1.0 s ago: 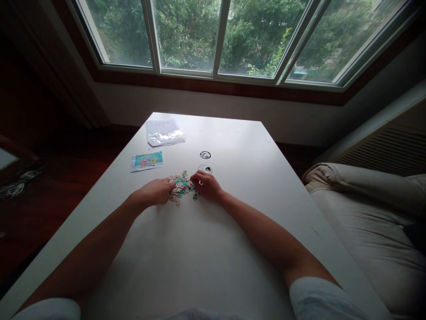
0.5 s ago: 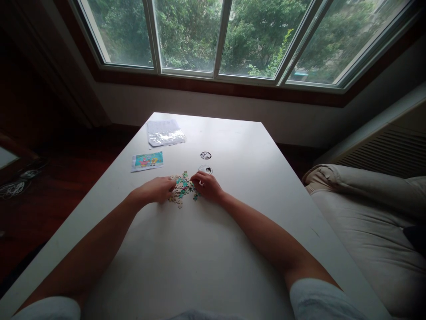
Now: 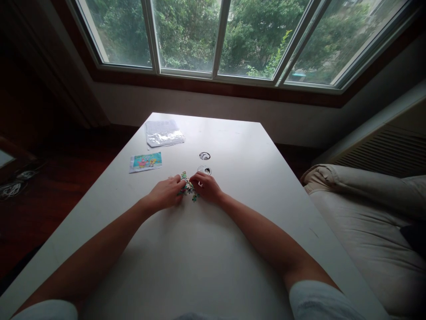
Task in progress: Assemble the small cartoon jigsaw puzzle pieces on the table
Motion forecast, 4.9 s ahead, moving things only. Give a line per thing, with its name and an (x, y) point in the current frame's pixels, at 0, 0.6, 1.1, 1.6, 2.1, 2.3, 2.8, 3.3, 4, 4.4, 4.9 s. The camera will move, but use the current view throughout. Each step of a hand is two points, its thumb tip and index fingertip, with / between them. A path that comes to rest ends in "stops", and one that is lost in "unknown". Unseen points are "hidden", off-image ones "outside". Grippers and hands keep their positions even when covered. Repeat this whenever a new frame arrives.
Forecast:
pile of small colorful jigsaw pieces: (186, 188) (180, 192) (180, 192) (178, 193) (180, 195) (177, 196) (176, 196) (175, 196) (173, 200) (185, 197) (176, 191)
left hand: (181, 196)/(184, 189) (177, 185)/(180, 187) (176, 182)/(176, 185) (181, 185)/(188, 175) (179, 182)/(184, 182) (178, 182)/(183, 182) (178, 178)/(180, 179) (177, 182)/(176, 184) (176, 215)/(174, 188) (191, 206)/(187, 185) (179, 197)/(177, 179)
right hand: (194, 183)/(191, 184) (195, 182)/(191, 183) (197, 179)/(195, 176) (187, 192)/(186, 186) (195, 181)/(197, 182) (189, 190)/(195, 185) (191, 189)/(193, 186) (189, 184)/(189, 179) (178, 187)/(172, 180) (204, 167)/(200, 171) (188, 178)/(185, 176)

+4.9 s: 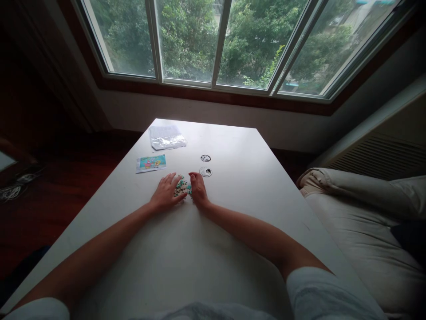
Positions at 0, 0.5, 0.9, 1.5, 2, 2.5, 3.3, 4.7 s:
pile of small colorful jigsaw pieces: (182, 188) (184, 190) (185, 192) (189, 189) (192, 189) (192, 187) (189, 188) (185, 167)
left hand: (185, 194)/(183, 178) (190, 201)/(185, 178) (190, 198)/(182, 178) (198, 195)/(195, 182) (201, 198)/(198, 184) (199, 192)/(198, 181) (200, 203)/(203, 186) (196, 169)/(195, 162)
right hand: (193, 176)/(190, 175) (187, 162)/(180, 166) (191, 164)/(185, 169) (221, 173)/(213, 179) stops

